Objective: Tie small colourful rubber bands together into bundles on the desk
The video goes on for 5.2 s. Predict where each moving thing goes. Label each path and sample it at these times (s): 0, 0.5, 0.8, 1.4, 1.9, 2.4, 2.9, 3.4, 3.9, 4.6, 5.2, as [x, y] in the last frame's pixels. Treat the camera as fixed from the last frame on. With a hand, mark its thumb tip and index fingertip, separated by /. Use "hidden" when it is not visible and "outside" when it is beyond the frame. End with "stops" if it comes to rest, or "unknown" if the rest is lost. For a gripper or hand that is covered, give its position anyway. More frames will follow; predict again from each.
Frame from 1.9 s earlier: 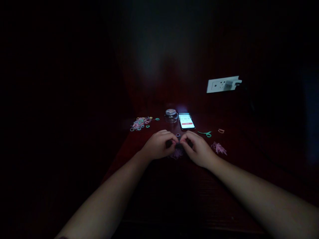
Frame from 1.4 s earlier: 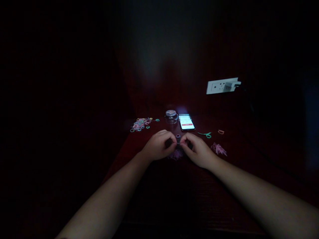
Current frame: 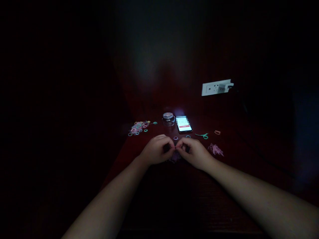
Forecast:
small purple rubber band: [175, 148] [175, 146] [175, 146] [175, 148] [176, 150] [174, 149] [175, 152] [173, 155] hidden hidden hidden
small purple rubber band: hidden hidden hidden hidden hidden hidden hidden hidden hidden [153, 139] [177, 143]
left hand: [174, 149]/[173, 149] [174, 147]/[174, 147] [173, 146]/[173, 145] [172, 149]/[172, 150] [170, 153]/[171, 153] [171, 152]/[172, 152] [171, 154]/[171, 154] [170, 154]/[171, 155] [166, 143]/[167, 143] [153, 140]/[152, 139] [172, 142]/[172, 143]
right hand: [178, 149]/[177, 151] [179, 147]/[178, 149] [179, 146]/[178, 148] [181, 147]/[178, 146] [181, 149]/[179, 148] [179, 152]/[176, 151] [181, 154]/[180, 155] [178, 157]/[178, 160] [179, 151]/[178, 155] [178, 149]/[178, 153] [179, 146]/[177, 143]

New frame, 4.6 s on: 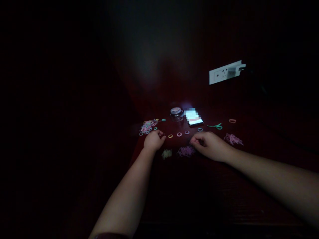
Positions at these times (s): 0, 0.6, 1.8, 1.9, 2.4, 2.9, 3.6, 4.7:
small purple rubber band: [164, 136] [189, 137] stops
left hand: [164, 137]/[163, 136] [184, 136]/[184, 138] [187, 140]/[187, 139] stops
right hand: [191, 143]/[192, 147] [192, 140]/[190, 136] [193, 140]/[193, 141] stops

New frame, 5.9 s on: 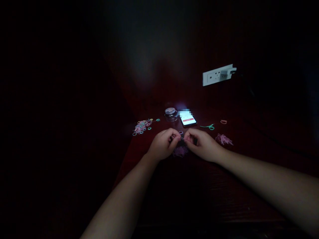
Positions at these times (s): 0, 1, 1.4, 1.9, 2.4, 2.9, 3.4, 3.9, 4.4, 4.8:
left hand: [179, 138]/[180, 137] [180, 139]/[180, 139] [179, 138]/[180, 138] [179, 138]/[180, 141] [181, 138]/[181, 142] [179, 138]/[179, 141] [181, 141]/[181, 142] [183, 146]/[181, 137] [180, 140]/[182, 139] [185, 147]/[183, 141]

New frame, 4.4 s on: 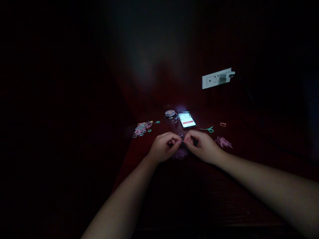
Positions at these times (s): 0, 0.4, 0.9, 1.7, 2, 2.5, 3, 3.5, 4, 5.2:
left hand: [180, 143]/[181, 141] [185, 150]/[182, 143] [180, 143]/[182, 143] [178, 142]/[178, 144] [180, 147]/[182, 148] [180, 151]/[182, 151] [174, 144]/[178, 144] [152, 139]/[146, 132] [148, 138]/[145, 130] [144, 138]/[144, 133]

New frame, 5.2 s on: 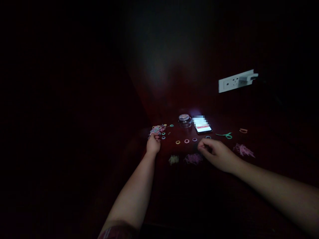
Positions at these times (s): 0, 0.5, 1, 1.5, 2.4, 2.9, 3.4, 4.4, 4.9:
small purple rubber band: hidden hidden hidden [159, 139] [193, 142] [195, 143] [197, 142] [195, 145] [195, 145]
left hand: [158, 140]/[158, 135] [158, 140]/[157, 136] [158, 140]/[158, 136] [160, 140]/[159, 137] [191, 144]/[191, 140] [193, 146]/[189, 140] [171, 138]/[170, 134] [192, 146]/[193, 146] [191, 146]/[192, 146]
right hand: [199, 148]/[201, 153] [199, 149]/[201, 153] [199, 150]/[201, 153] [199, 150]/[201, 154] [198, 148]/[195, 143] [199, 145]/[198, 147] stops

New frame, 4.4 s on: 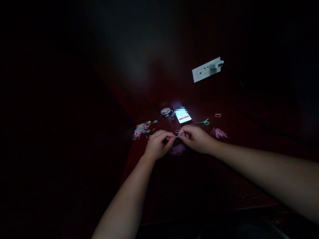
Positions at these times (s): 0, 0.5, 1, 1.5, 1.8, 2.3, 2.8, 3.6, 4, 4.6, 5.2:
small purple rubber band: [177, 137] [177, 137] [177, 138] [176, 140] [176, 142] [176, 143] hidden hidden hidden hidden hidden
small pale rubber band: hidden hidden hidden hidden hidden hidden hidden hidden hidden [147, 137] [174, 138]
left hand: [174, 139]/[175, 138] [173, 139]/[174, 139] [173, 140]/[174, 139] [174, 141]/[174, 142] [173, 142]/[174, 143] [170, 143]/[171, 143] [169, 144]/[171, 145] [152, 137]/[154, 135] [145, 146]/[144, 145] [149, 137]/[149, 138] [173, 142]/[172, 143]
right hand: [181, 138]/[180, 138] [182, 137]/[182, 139] [183, 138]/[182, 140] [180, 144]/[178, 139] [182, 142]/[181, 144] [184, 142]/[182, 144] [182, 142]/[181, 143] [184, 139]/[180, 141] [185, 139]/[180, 144] [184, 139]/[178, 142] [180, 141]/[175, 139]

